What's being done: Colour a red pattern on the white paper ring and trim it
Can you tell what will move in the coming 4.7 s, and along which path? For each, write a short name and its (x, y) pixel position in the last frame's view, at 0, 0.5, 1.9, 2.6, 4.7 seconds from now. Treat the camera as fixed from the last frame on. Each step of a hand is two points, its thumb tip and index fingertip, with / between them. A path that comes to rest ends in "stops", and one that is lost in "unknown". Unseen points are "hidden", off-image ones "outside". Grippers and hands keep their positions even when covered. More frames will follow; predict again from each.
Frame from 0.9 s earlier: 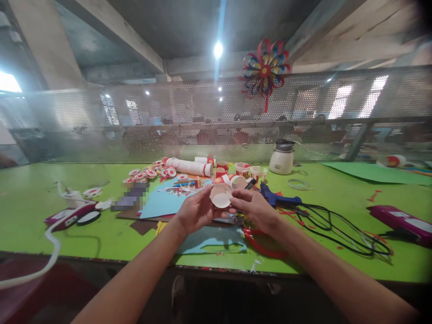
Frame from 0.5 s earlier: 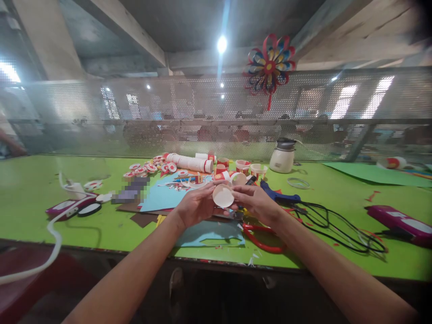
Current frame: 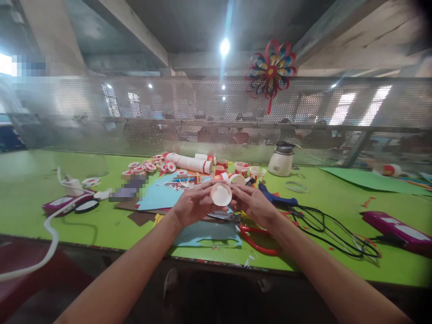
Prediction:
white paper cup-base ring with red pattern: (221, 194) (216, 190) (212, 190) (216, 194) (160, 161)
left hand: (213, 190)/(224, 182) (209, 186)/(219, 180) (222, 195)/(220, 184) (225, 200)/(220, 186) (164, 162)/(171, 160)
right hand: (233, 189)/(226, 189) (229, 194)/(226, 206) (223, 199)/(225, 208) (223, 202)/(225, 211) (231, 194)/(230, 201)

